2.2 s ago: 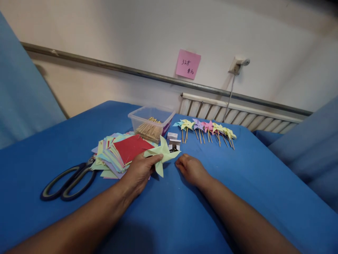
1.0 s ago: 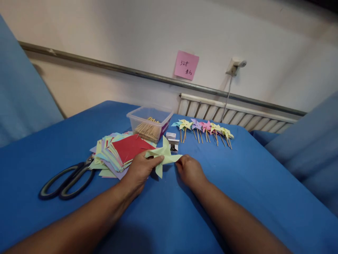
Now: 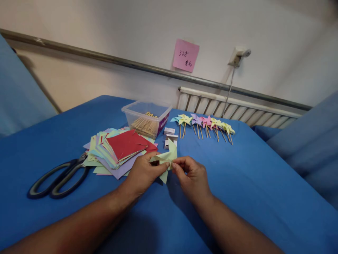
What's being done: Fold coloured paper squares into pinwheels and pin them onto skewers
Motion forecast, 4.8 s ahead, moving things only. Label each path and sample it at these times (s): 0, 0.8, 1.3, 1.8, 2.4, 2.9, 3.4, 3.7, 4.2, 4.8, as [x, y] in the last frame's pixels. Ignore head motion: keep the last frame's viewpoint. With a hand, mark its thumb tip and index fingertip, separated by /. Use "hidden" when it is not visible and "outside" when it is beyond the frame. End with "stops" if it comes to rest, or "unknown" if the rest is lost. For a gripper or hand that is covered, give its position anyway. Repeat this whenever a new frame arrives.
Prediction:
light green paper pinwheel: [169, 160] [169, 160] [169, 160] [172, 160] [174, 161] [175, 162] [174, 163] [173, 162] [168, 155] [159, 155]
left hand: [172, 163]/[169, 161] [172, 164]/[167, 163] [172, 164]/[166, 166] [171, 167]/[169, 169] [170, 167]/[170, 169] [171, 168]/[170, 169] [174, 166]/[171, 167] [172, 167]/[170, 166] [171, 160]/[169, 166] [164, 155]/[166, 153]
right hand: [175, 166]/[172, 165] [175, 166]/[172, 166] [175, 166]/[172, 166] [174, 167]/[174, 170] [172, 167]/[173, 163] [173, 168]/[173, 166] [174, 166]/[172, 164] [172, 166]/[171, 163] [180, 161]/[176, 160] [172, 169]/[162, 158]

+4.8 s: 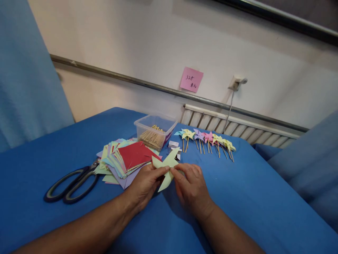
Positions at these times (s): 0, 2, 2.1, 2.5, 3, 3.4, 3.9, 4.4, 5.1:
light green paper pinwheel: [167, 167] [176, 189] [176, 189] [168, 165] [173, 170] [173, 170] [175, 174] stops
wooden skewer: hidden hidden hidden [166, 200] [177, 210] [180, 210] [179, 205] stops
left hand: [172, 167]/[174, 166] [176, 191]/[179, 190] [176, 189]/[178, 189] [170, 166]/[168, 169] [175, 169]/[172, 170] [176, 171]/[172, 170] [179, 175]/[175, 175] stops
right hand: [178, 181]/[170, 170] [148, 118]/[152, 124] unknown

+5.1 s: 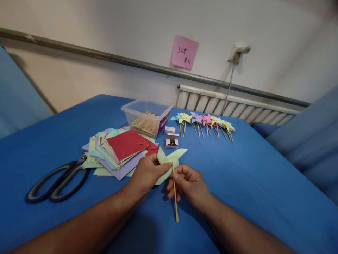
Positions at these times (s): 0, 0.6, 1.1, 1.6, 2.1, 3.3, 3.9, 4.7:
right hand: [171, 173]/[172, 178] [171, 173]/[173, 178] [170, 174]/[174, 178] [171, 172]/[174, 177] [171, 172]/[174, 178] [173, 170]/[175, 179] [174, 167]/[176, 178] [175, 167]/[175, 176]

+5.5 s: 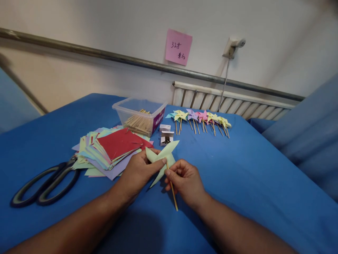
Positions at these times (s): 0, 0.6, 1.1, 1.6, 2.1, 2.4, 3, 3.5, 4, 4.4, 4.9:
light green paper pinwheel: [164, 159] [165, 158] [166, 160] [167, 162] [167, 164] stops
wooden skewer: [172, 186] [172, 185] [174, 185] [172, 190] [172, 193] [172, 193] [170, 195] [168, 197] [170, 194] stops
left hand: [168, 162]/[164, 157] [170, 160]/[166, 164] [170, 166]/[166, 164] [171, 167]/[168, 167] [174, 166]/[171, 169] [173, 165]/[169, 170] [171, 165]/[168, 170] [170, 166]/[166, 171] [171, 168]/[167, 169] [173, 170]/[170, 168] [172, 172]/[170, 170]
right hand: [163, 169]/[171, 173] [169, 160]/[171, 170] [169, 163]/[177, 157] [169, 166]/[175, 169] [171, 166]/[175, 172] [170, 165]/[175, 172] [169, 167]/[174, 174] stops

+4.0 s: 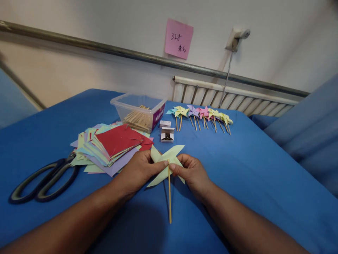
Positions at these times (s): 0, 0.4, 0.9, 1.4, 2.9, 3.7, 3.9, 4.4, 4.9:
wooden skewer: [170, 191] [170, 191] [170, 191] [170, 192] [165, 197] [168, 195] [168, 196] [168, 186] [169, 185]
left hand: [171, 164]/[167, 165] [173, 166]/[170, 165] [172, 169]/[170, 166] [173, 171]/[172, 168] [170, 163]/[168, 166] [174, 167]/[171, 165] [173, 168]/[171, 166] [174, 163]/[172, 160] [174, 162]/[172, 158]

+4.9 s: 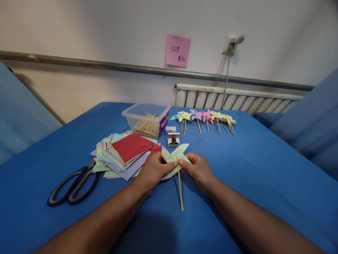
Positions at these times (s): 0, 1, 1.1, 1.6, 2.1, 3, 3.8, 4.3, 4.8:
light green paper pinwheel: [175, 158] [177, 158] [178, 158] [177, 159] [176, 156] [176, 156] [177, 157] [177, 168] [175, 156]
wooden skewer: [180, 184] [181, 184] [182, 184] [181, 186] [181, 180] [181, 181] [185, 184] [197, 195] [190, 179]
left hand: [182, 164]/[180, 160] [183, 163]/[181, 162] [183, 162]/[181, 162] [182, 163]/[181, 161] [180, 158]/[178, 158] [178, 159]/[178, 158] [166, 149]/[172, 148] [179, 170]/[179, 165] [173, 154]/[171, 157]
right hand: [178, 160]/[182, 165] [179, 158]/[182, 164] [179, 158]/[182, 164] [179, 157]/[182, 164] [178, 159]/[180, 161] [176, 162]/[180, 161] [181, 163]/[180, 157] [182, 175]/[171, 163] [178, 165]/[175, 162]

